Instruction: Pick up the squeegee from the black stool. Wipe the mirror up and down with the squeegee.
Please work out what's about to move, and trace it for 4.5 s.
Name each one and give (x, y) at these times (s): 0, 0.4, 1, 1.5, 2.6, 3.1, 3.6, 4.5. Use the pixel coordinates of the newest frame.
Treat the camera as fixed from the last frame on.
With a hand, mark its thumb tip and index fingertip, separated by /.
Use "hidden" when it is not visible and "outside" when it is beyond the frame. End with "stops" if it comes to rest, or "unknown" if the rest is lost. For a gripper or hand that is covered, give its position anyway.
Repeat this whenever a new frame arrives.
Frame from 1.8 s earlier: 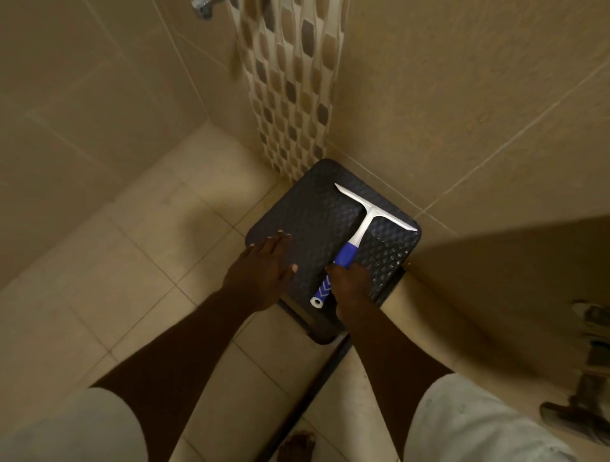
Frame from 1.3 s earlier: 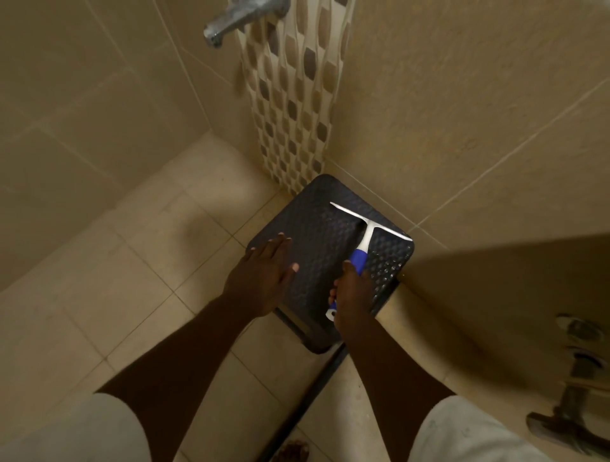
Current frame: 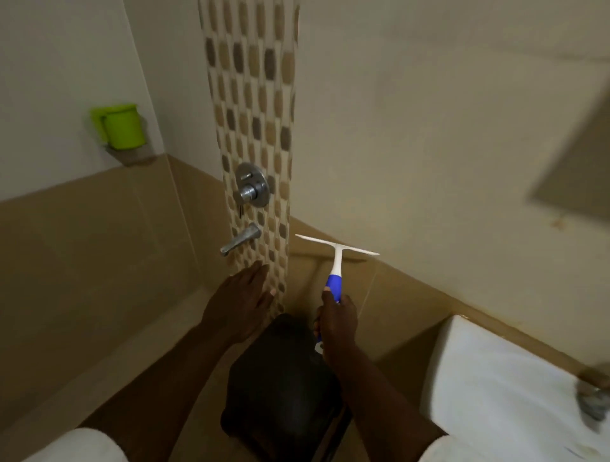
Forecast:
white and blue squeegee: (336, 271) (365, 204) outside hidden hidden hidden hidden hidden
left hand: (273, 288)/(267, 262) (285, 241)/(277, 203) (419, 31)/outside unknown
right hand: (326, 289)/(325, 297) (349, 231)/(347, 247) (555, 28)/(520, 80) unknown

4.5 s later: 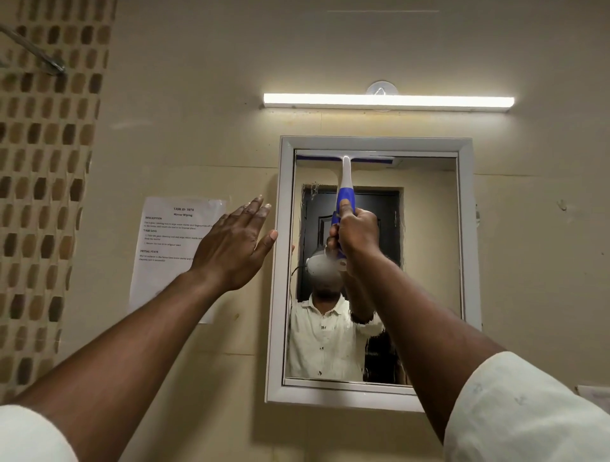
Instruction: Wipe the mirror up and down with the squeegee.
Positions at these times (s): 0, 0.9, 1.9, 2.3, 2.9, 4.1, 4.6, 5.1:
white and blue squeegee: (346, 184) (343, 232) (340, 323) (339, 367) (340, 444) (374, 280) (399, 194) (400, 196)
left hand: (274, 231)/(268, 202) (275, 265)/(269, 233) (273, 359)/(268, 324) (274, 391)/(269, 352) (258, 445)/(253, 395) (304, 298)/(297, 259) (329, 211)/(321, 174) (331, 221)/(322, 184)
right hand: (343, 202)/(338, 212) (342, 251)/(337, 259) (337, 345)/(326, 361) (336, 391)/(325, 412) outside (374, 301)/(360, 315) (399, 213)/(386, 227) (400, 214)/(383, 227)

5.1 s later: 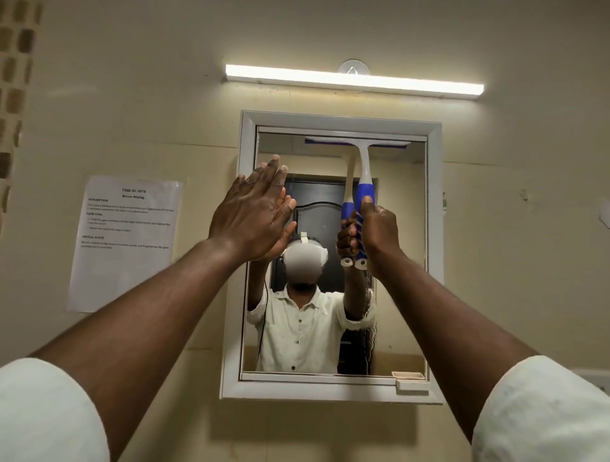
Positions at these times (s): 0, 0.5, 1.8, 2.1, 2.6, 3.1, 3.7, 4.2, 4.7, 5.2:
white and blue squeegee: (366, 179) (362, 220) (369, 407) (373, 449) (376, 461) (386, 292) (393, 185) (390, 176) (389, 175) (391, 195)
left hand: (290, 203)/(283, 163) (293, 241)/(284, 200) (280, 408)/(273, 359) (275, 428)/(268, 377) (282, 430)/(275, 377) (297, 303)/(292, 262) (319, 217)/(314, 178) (313, 221)/(308, 180) (311, 236)/(306, 195) (305, 247)/(302, 204)
right hand: (365, 199)/(349, 212) (361, 241)/(347, 252) (370, 435)/(356, 461) outside outside (388, 316)/(373, 333) (394, 205)/(378, 219) (391, 199)/(376, 210) (389, 199)/(374, 210) (391, 218)/(377, 230)

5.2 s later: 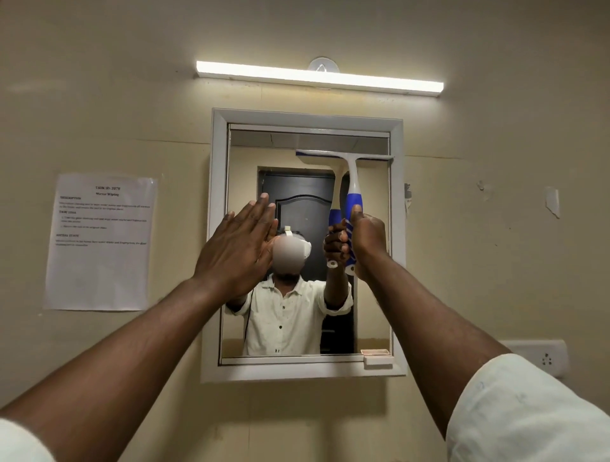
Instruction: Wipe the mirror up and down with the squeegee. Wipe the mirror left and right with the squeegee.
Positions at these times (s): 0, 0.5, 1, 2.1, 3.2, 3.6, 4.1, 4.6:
white and blue squeegee: (355, 189) (354, 217) (355, 250) (354, 359) (360, 418) (357, 406) (317, 227) (278, 166)
left hand: (274, 238)/(270, 199) (273, 258)/(273, 218) (276, 292)/(271, 254) (275, 377)/(268, 333) (267, 404)/(260, 356) (256, 377)/(248, 329) (236, 269)/(228, 228) (215, 192)/(204, 152)
right hand: (355, 209)/(342, 221) (355, 239)/(344, 252) (354, 272)/(340, 287) (357, 383)/(342, 398) (367, 445)/outside (355, 434)/(350, 459) (329, 250)/(337, 241) (307, 180)/(296, 152)

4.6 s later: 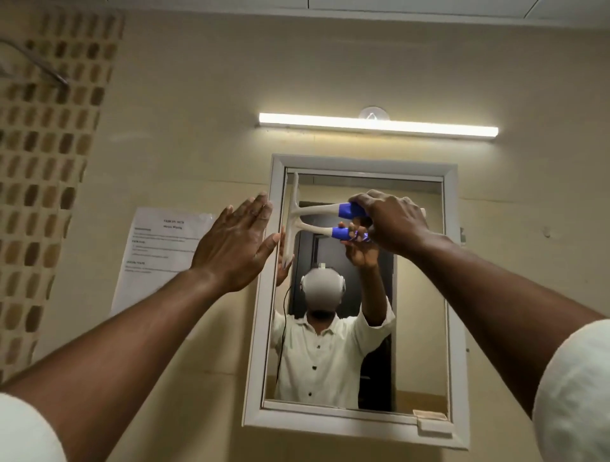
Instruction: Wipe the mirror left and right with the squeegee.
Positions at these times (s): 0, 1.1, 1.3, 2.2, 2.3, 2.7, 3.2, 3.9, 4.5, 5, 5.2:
white and blue squeegee: (334, 209) (367, 214) (385, 213) (481, 218) (492, 218) (513, 217) (443, 234) (332, 271) (345, 277) (414, 288) (448, 294)
left hand: (276, 233)/(268, 196) (286, 249)/(281, 213) (302, 252)/(295, 216) (387, 271)/(378, 233) (393, 274)/(384, 235) (413, 280)/(402, 243) (365, 283)/(355, 243) (257, 288)/(250, 250) (271, 296)/(265, 259) (336, 308)/(329, 271) (364, 313)/(356, 275)
right hand: (361, 223)/(351, 196) (396, 227)/(384, 198) (415, 227)/(402, 200) (522, 221)/(503, 200) (532, 222)/(515, 201) (552, 223)/(533, 200) (475, 247)/(462, 224) (356, 284)/(347, 258) (364, 290)/(359, 264) (440, 304)/(430, 276) (480, 309)/(465, 282)

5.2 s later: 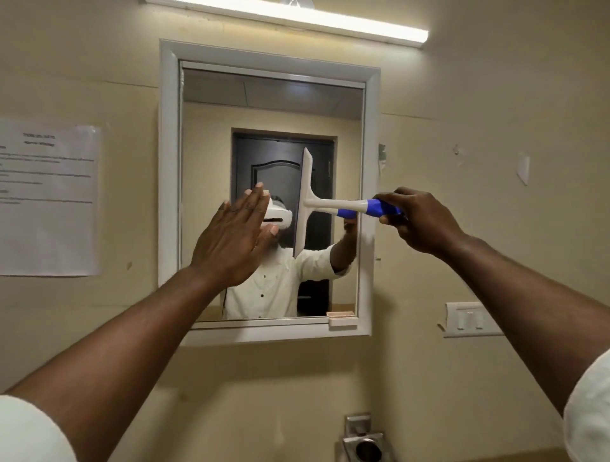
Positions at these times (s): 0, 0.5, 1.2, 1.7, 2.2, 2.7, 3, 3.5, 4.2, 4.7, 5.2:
white and blue squeegee: (359, 206) (416, 214) (337, 232) (247, 257) (243, 263) (268, 272) (305, 272) (381, 275) (420, 272) (413, 265) (368, 209)
left hand: (273, 227)/(267, 190) (326, 235)/(317, 201) (260, 243)/(251, 205) (143, 253)/(130, 214) (143, 255)/(132, 216) (165, 258)/(156, 221) (205, 258)/(197, 223) (297, 264)/(289, 230) (334, 271)/(326, 239) (304, 270)/(294, 235) (254, 242)/(245, 202)
right hand: (386, 218)/(376, 194) (447, 223)/(434, 205) (363, 244)/(351, 221) (273, 271)/(261, 244) (269, 274)/(257, 249) (293, 285)/(282, 259) (333, 287)/(319, 260) (409, 285)/(396, 263) (454, 282)/(437, 263) (444, 276)/(430, 256) (378, 237)/(382, 221)

